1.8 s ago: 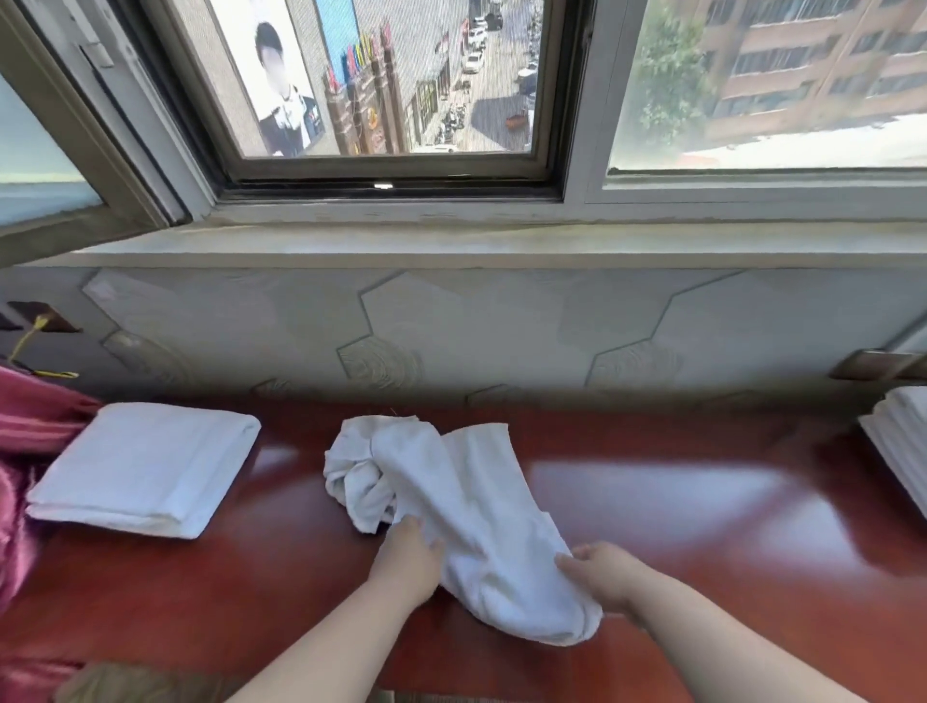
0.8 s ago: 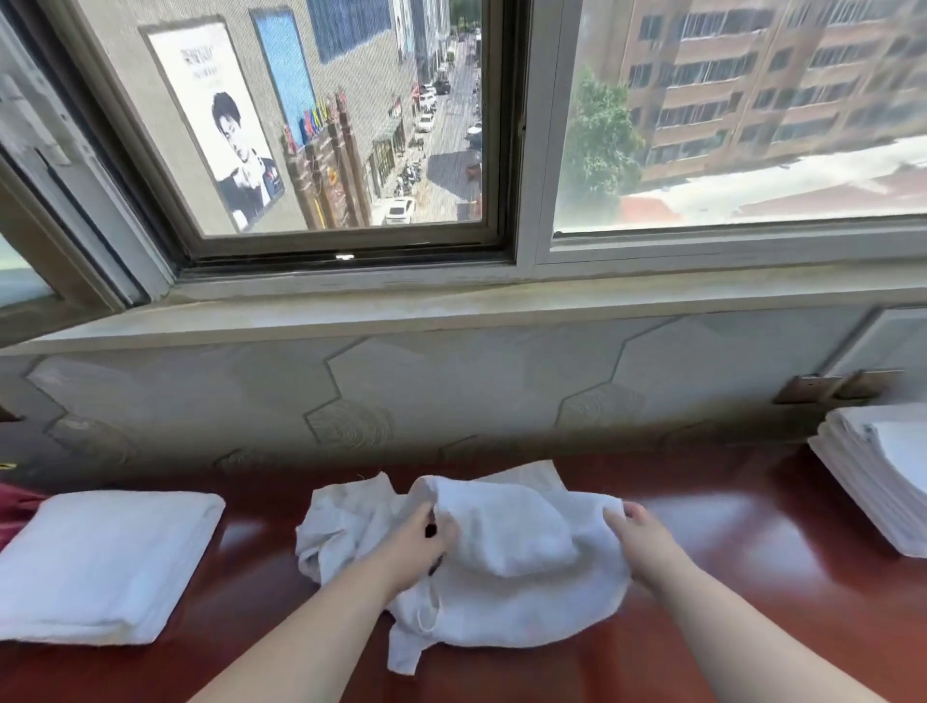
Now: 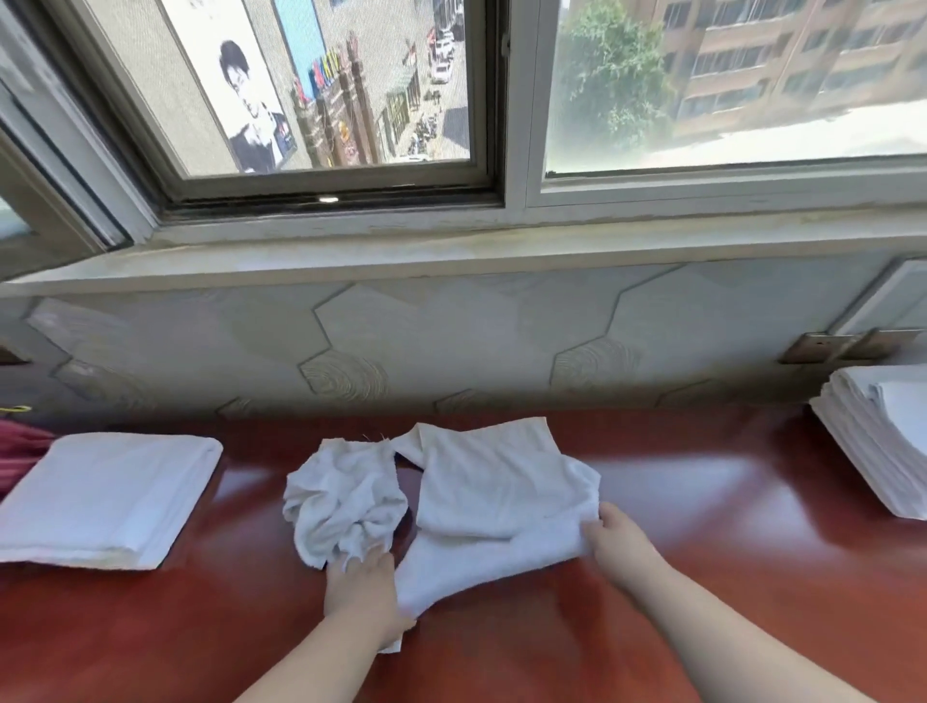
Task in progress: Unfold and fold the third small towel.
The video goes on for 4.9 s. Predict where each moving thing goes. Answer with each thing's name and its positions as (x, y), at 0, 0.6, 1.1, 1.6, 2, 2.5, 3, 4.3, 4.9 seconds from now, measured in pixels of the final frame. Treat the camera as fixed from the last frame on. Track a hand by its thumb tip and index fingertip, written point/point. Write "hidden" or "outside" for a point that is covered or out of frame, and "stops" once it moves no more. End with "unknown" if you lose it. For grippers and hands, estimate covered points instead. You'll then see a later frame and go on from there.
small white hemmed towel: (495, 507) (498, 518) (505, 511) (518, 516) (507, 510) (497, 517) (499, 541) outside outside
left hand: (414, 603)/(384, 554) (417, 579)/(434, 594) (436, 522)/(451, 534) (439, 562)/(459, 583) (427, 586)/(415, 606) (364, 585)/(367, 591) (378, 569)/(379, 596) outside outside
right hand: (589, 525)/(577, 532) (564, 595)/(565, 595) (569, 495)/(579, 484) (555, 613)/(563, 586) (508, 591)/(533, 538) (549, 527)/(537, 544) (630, 528)/(611, 542) outside outside

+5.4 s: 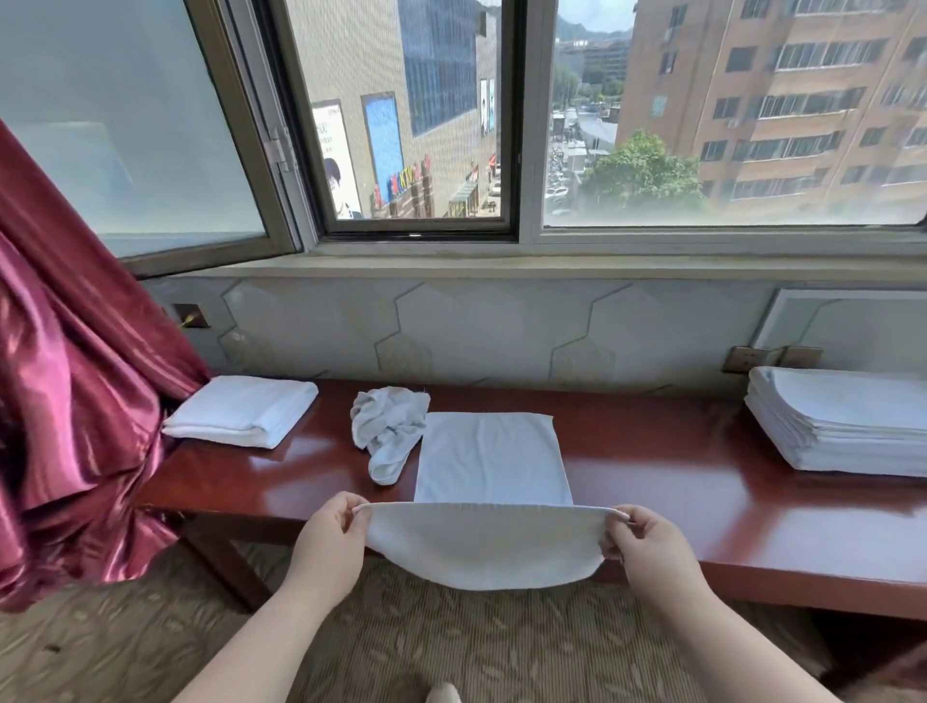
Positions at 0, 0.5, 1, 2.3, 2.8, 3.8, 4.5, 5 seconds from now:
small white hemmed towel: (490, 504) (487, 472) (488, 467) (492, 479) (490, 463) (508, 321) (516, 315) (516, 384)
left hand: (362, 508)/(373, 520) (393, 412)/(401, 422) (408, 394)/(410, 401) (442, 408)/(432, 417) (432, 393)/(425, 396) (440, 262)/(434, 274) (440, 266)/(447, 266) (441, 381)/(447, 381)
right hand: (612, 522)/(595, 526) (575, 417)/(580, 430) (560, 399)/(565, 414) (547, 419)/(545, 417) (567, 400)/(561, 402) (582, 281)/(581, 275) (592, 273)/(584, 274) (593, 382)/(585, 383)

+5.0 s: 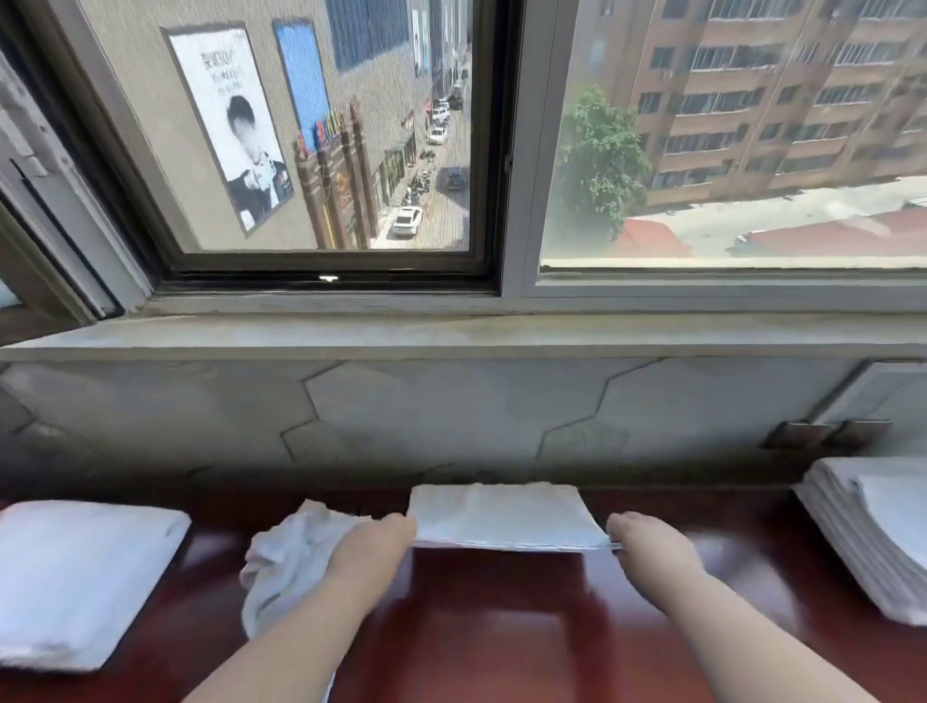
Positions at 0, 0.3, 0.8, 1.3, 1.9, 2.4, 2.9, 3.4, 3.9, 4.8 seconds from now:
small white hemmed towel: (504, 519) (499, 566) (507, 602) (507, 602) (507, 602) (507, 602) (504, 595) (503, 597) (507, 616) (509, 654)
left hand: (388, 555)/(397, 550) outside/(402, 678) (464, 632)/(458, 587) (471, 615)/(463, 561) (479, 575)/(462, 536) (438, 501)/(423, 479) (422, 501)/(412, 491) (416, 504)/(415, 499) (402, 552)/(406, 552) (404, 686)/(388, 674)
right hand: (634, 547)/(620, 545) (632, 662)/(609, 642) (545, 641)/(550, 619) (520, 536)/(525, 507) (541, 525)/(555, 493) (540, 526)/(555, 493) (575, 488)/(582, 484) (571, 491)/(570, 496) (611, 544)/(603, 544) outside/(629, 685)

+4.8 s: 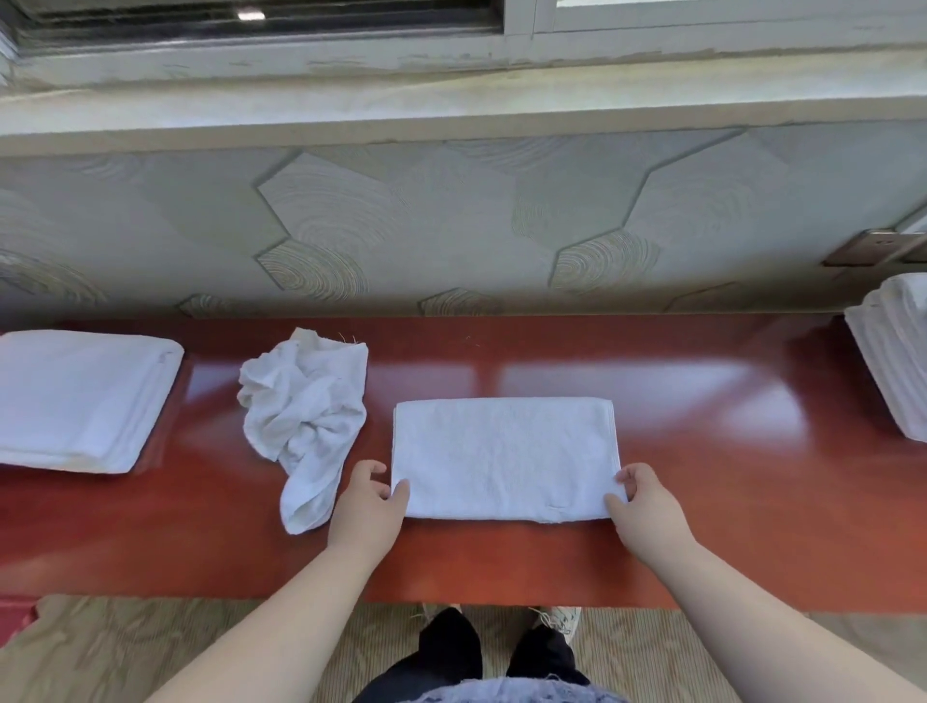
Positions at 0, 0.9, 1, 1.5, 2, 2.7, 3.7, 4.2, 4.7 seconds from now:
small white hemmed towel: (505, 459) (503, 457) (504, 457) (498, 440) (521, 438) (857, 365) outside outside outside
left hand: (402, 484)/(388, 474) (411, 411)/(403, 399) (408, 410)/(404, 407) (405, 395)/(405, 401) (438, 378)/(440, 392) (772, 335)/(780, 351) outside outside outside
right hand: (613, 500)/(621, 486) (590, 410)/(595, 397) (592, 406)/(594, 401) (585, 411)/(591, 413) (626, 414)/(625, 429) outside outside outside outside

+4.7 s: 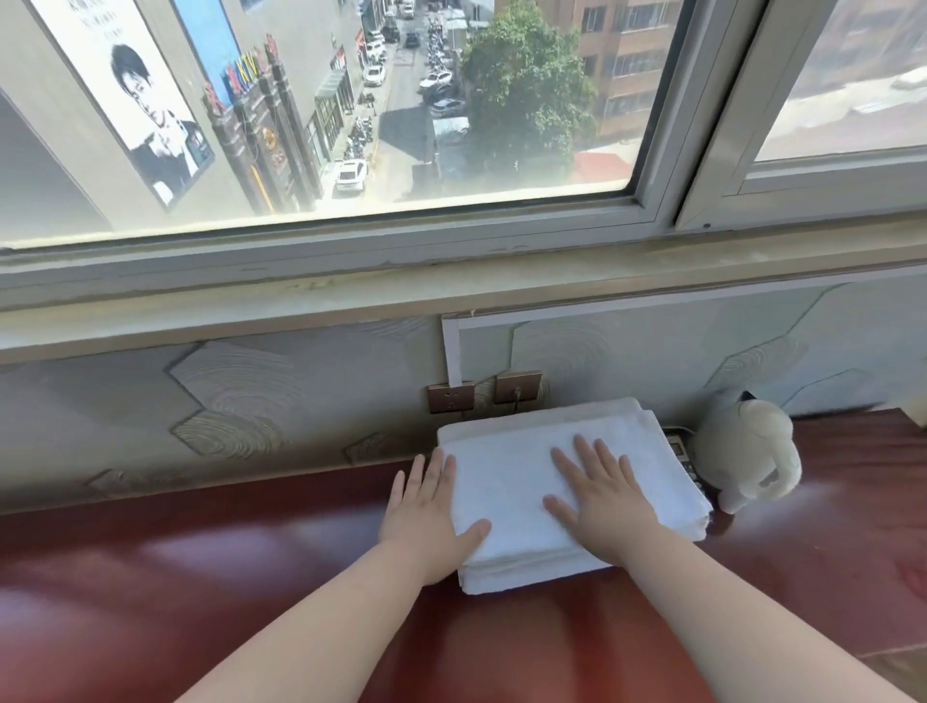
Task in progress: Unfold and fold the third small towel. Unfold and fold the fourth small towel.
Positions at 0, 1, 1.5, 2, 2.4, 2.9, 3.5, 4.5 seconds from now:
small white frayed towel: outside outside outside outside outside (44, 525) (87, 561) (28, 604)
left hand: (482, 517)/(445, 453) outside outside outside outside outside outside outside
right hand: (551, 491)/(559, 443) (60, 610)/(84, 558) outside outside outside outside (94, 542)/(119, 585) outside

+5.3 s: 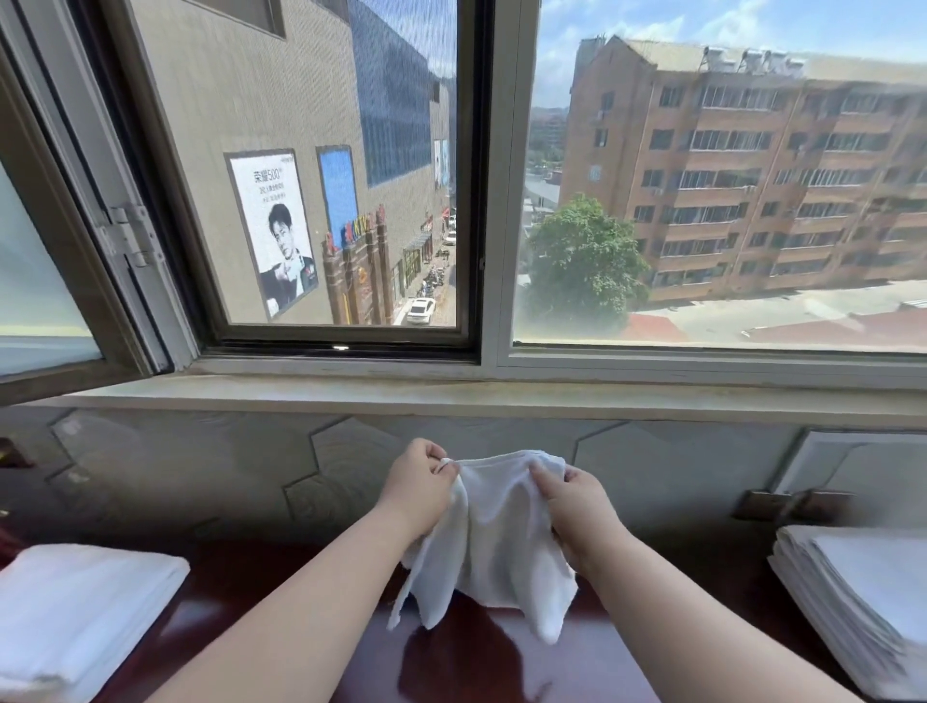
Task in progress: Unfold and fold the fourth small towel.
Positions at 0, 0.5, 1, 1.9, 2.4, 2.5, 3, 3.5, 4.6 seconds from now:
small white frayed towel: (490, 539) (500, 600) (486, 592) (485, 599) (446, 544) (446, 539) (472, 566) (478, 542) (487, 578)
left hand: (452, 462)/(445, 461) (491, 480)/(499, 486) (491, 467)/(498, 471) (481, 461)/(488, 455) (361, 433)/(368, 430) (355, 450)/(362, 447) (357, 476)/(355, 478) (368, 463)/(370, 474) (383, 613)/(388, 611)
right hand: (528, 468)/(520, 485) (506, 488)/(527, 514) (508, 487)/(488, 500) (505, 545)/(505, 557) (563, 555)/(595, 573) (574, 527)/(603, 552) (600, 492)/(611, 505) (600, 483)/(602, 479) (599, 618)/(603, 624)

